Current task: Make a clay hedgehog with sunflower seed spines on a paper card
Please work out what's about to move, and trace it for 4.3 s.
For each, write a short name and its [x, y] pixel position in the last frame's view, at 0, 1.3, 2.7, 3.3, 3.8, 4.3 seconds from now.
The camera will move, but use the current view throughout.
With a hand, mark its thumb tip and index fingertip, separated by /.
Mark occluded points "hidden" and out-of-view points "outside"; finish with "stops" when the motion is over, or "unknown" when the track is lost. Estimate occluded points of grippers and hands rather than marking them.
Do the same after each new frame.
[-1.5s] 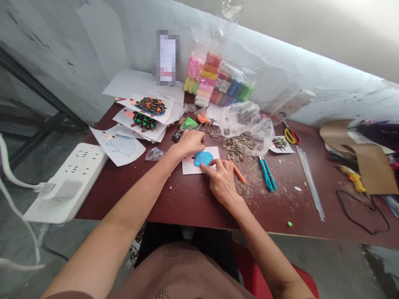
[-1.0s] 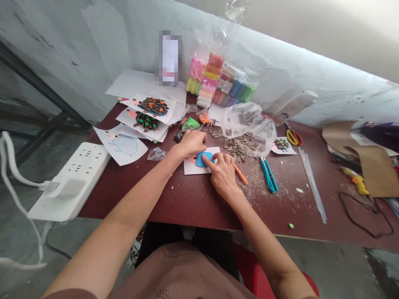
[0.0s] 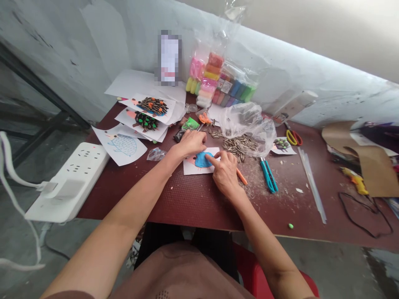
left hand: [203, 146]/[204, 143] [200, 141]/[204, 143] [196, 146]/[203, 149] stops
right hand: [216, 163]/[203, 156] [213, 161]/[204, 156] [208, 163]/[206, 155] [206, 163]/[203, 157] [204, 162]/[202, 156] [207, 158]/[203, 152]

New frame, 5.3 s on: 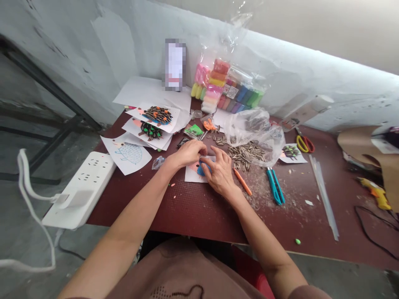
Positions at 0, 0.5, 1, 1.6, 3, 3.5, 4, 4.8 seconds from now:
right hand: [202, 163]/[199, 160] [205, 165]/[200, 159] [205, 166]/[201, 159] [207, 167]/[204, 160] [211, 169]/[209, 161] [213, 168]/[211, 161] [216, 170]/[213, 162] [210, 173]/[207, 164]

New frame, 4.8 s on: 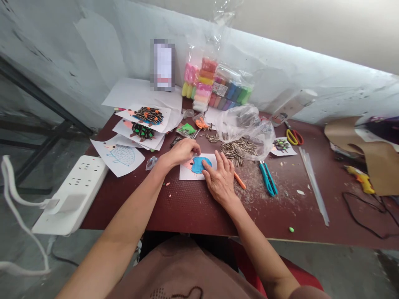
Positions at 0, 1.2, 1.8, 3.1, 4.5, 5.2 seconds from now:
right hand: [204, 170]/[202, 162] [203, 171]/[201, 162] [198, 173]/[194, 162] [198, 168]/[198, 157] [196, 168]/[196, 157] [192, 178]/[193, 163]

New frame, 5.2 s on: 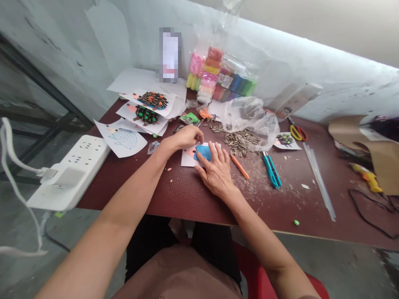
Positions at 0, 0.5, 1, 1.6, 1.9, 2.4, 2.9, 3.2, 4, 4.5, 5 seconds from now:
right hand: [195, 166]/[196, 152] [199, 169]/[200, 152] [200, 172]/[200, 158] [208, 168]/[208, 156] [208, 166]/[210, 153] [207, 161]/[210, 150] [206, 157]/[208, 147] [205, 163]/[203, 154] [199, 168]/[196, 160] [203, 169]/[200, 160] [208, 168]/[204, 161]

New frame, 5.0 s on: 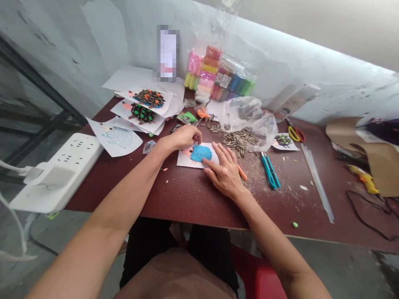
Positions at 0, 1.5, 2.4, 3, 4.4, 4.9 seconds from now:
right hand: [205, 168]/[201, 161] [202, 168]/[196, 161] [195, 171]/[191, 161] [207, 166]/[202, 159] [210, 162]/[207, 153] [208, 159]/[207, 148]

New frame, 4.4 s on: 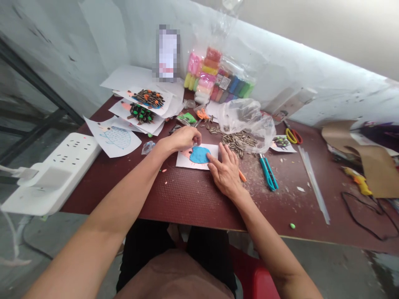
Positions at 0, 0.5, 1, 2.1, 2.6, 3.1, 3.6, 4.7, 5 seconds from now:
left hand: [191, 142]/[199, 146] [192, 142]/[199, 145] [191, 142]/[199, 146] [191, 141]/[198, 146] [190, 142]/[198, 146] [191, 134]/[200, 136] [194, 124]/[200, 125] [196, 117]/[198, 120] [201, 98]/[197, 109]
right hand: [209, 163]/[206, 154] [207, 160]/[206, 149] [208, 162]/[209, 149] [205, 170]/[201, 161] [213, 164]/[207, 160] [220, 165]/[212, 166] [209, 163]/[207, 153] [202, 164]/[197, 154] [215, 158]/[209, 153]

